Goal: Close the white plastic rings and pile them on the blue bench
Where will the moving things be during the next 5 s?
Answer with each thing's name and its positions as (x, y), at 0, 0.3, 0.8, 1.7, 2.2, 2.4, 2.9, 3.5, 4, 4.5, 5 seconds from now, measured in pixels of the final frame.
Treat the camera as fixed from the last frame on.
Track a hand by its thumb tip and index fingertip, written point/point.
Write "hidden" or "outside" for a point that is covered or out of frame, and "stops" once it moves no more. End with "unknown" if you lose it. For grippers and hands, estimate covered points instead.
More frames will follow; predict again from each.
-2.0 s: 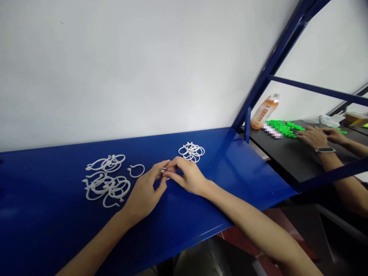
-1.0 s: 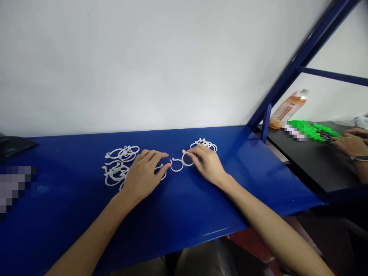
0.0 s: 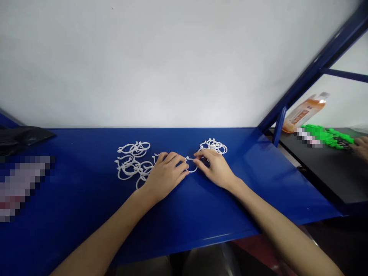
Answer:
white plastic ring: (191, 166) (193, 165) (188, 167) (188, 180) (187, 167) (188, 170) (207, 142) hidden hidden hidden hidden
white plastic ring: hidden hidden hidden hidden hidden hidden (170, 170) (184, 171) (184, 171) (184, 173) (186, 179)
left hand: (188, 171)/(186, 168) (191, 171)/(190, 167) (183, 160)/(180, 164) (188, 166)/(183, 166) (184, 164)/(188, 162) (186, 164)/(191, 163) (167, 164)/(171, 163) (181, 163)/(181, 166) (185, 162)/(184, 167) (187, 167)/(184, 165) (188, 171)/(185, 167)
right hand: (195, 159)/(195, 158) (195, 160)/(193, 160) (190, 170)/(184, 160) (190, 173)/(192, 176) (195, 164)/(191, 162) (193, 165)/(191, 165) (203, 139)/(203, 140) (189, 163)/(188, 158) (190, 168)/(190, 169) (189, 169)/(186, 171) (190, 172)/(186, 175)

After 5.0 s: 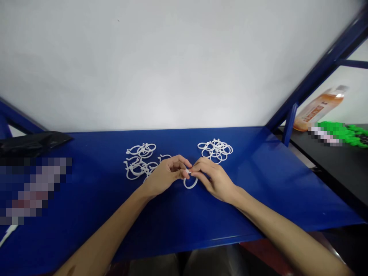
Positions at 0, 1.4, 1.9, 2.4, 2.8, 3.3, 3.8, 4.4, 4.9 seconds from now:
white plastic ring: (190, 180) (218, 144) hidden hidden hidden hidden hidden hidden hidden
white plastic ring: (165, 159) (166, 161) (175, 160) (191, 169) (192, 175) (193, 163) (192, 162) (222, 143) hidden
white plastic ring: hidden hidden hidden hidden hidden (149, 147) (149, 147) (151, 150) (173, 149)
left hand: (193, 172)/(189, 168) (165, 155)/(163, 151) (170, 155)/(174, 151) (187, 164)/(185, 161) (183, 165)/(184, 170) (193, 164)/(190, 169) (190, 166)/(187, 160) (151, 151)/(150, 153) (171, 155)/(174, 155)
right hand: (194, 173)/(190, 176) (216, 138)/(214, 139) (215, 139)/(214, 140) (192, 165)/(188, 163) (192, 170)/(189, 171) (195, 158)/(193, 160) (199, 156)/(196, 157) (219, 139)/(217, 140) (215, 141)/(212, 142)

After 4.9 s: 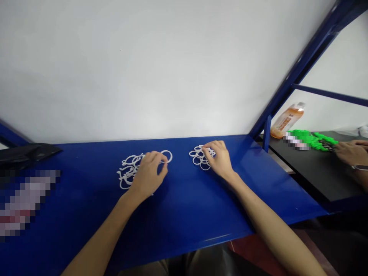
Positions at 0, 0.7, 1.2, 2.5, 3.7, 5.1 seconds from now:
white plastic ring: (166, 156) (182, 169) (182, 183) (200, 148) hidden hidden
white plastic ring: hidden hidden hidden hidden (175, 176) (183, 173)
left hand: (164, 163)/(167, 163) (176, 166)/(179, 163) (177, 170)/(178, 178) (163, 168)/(171, 161) (174, 170)/(174, 172) (175, 167)/(178, 166)
right hand: (204, 149)/(202, 150) (186, 168)/(181, 160) (183, 178)/(183, 182) (204, 150)/(206, 151) (179, 181)/(176, 172) (188, 166)/(179, 167)

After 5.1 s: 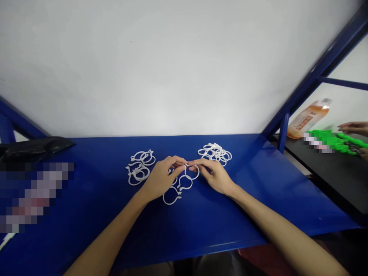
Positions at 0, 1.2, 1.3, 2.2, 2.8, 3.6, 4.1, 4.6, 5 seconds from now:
white plastic ring: (193, 172) (194, 167) (194, 168) (226, 153) hidden hidden hidden hidden hidden
white plastic ring: (173, 178) hidden hidden (171, 177) (173, 174) (195, 177) (192, 180) (192, 183) (215, 145)
left hand: (185, 165)/(188, 165) (189, 169)/(189, 168) (188, 169)/(188, 171) (168, 167)/(171, 169) (172, 167)/(173, 168) (189, 169)/(191, 168) (187, 169)/(188, 174) (186, 172)/(187, 180) (184, 169)/(186, 163)
right hand: (198, 166)/(189, 165) (197, 166)/(197, 166) (195, 170)/(195, 165) (225, 150)/(223, 150) (218, 149)/(214, 147) (195, 172)/(191, 172) (193, 174)/(190, 176) (192, 180)/(189, 182) (216, 148)/(212, 149)

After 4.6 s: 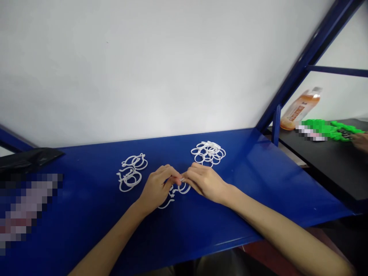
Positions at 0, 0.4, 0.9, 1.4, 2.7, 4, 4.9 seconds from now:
white plastic ring: (184, 185) (206, 144) hidden hidden hidden hidden hidden
white plastic ring: (179, 186) (179, 186) (179, 186) (178, 184) (183, 168) (221, 145) hidden
left hand: (177, 174)/(178, 181) (176, 171)/(178, 164) (177, 175)/(178, 173) (182, 195)/(183, 176) (178, 171)/(179, 167) (168, 188)/(174, 183) (178, 191)/(170, 189)
right hand: (183, 181)/(181, 183) (207, 146)/(204, 147) (222, 148)/(219, 150) (228, 151)/(221, 151) (184, 178)/(183, 161) (220, 146)/(219, 147) (220, 148)/(227, 154)

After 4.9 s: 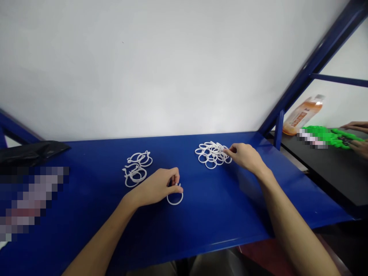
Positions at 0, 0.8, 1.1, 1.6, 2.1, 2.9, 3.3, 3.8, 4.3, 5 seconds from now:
white plastic ring: (175, 196) (186, 182) (187, 185) (189, 186) (216, 151) hidden hidden hidden hidden hidden
white plastic ring: hidden hidden hidden hidden hidden hidden (156, 157) (190, 170) (190, 169) (196, 160)
tangled white plastic rings: (140, 159) (140, 159) (140, 159) (140, 159) (140, 159) (151, 157) (153, 156) (189, 181) (185, 170) (167, 167)
left hand: (183, 189)/(175, 186) (186, 176)/(186, 173) (181, 177)/(184, 180) (185, 176)/(183, 183) (168, 158)/(166, 153) (158, 158)/(154, 162) (159, 154)/(153, 158) (186, 168)/(181, 171) (185, 172)/(184, 160) (162, 162)/(170, 158)
right hand: (224, 149)/(231, 156) (189, 177)/(185, 179) (190, 180)/(184, 182) (193, 179)/(185, 183) (212, 149)/(211, 150) (222, 146)/(221, 149) (212, 150)/(212, 153) (190, 176)/(186, 166) (193, 167)/(194, 171) (200, 156)/(204, 163)

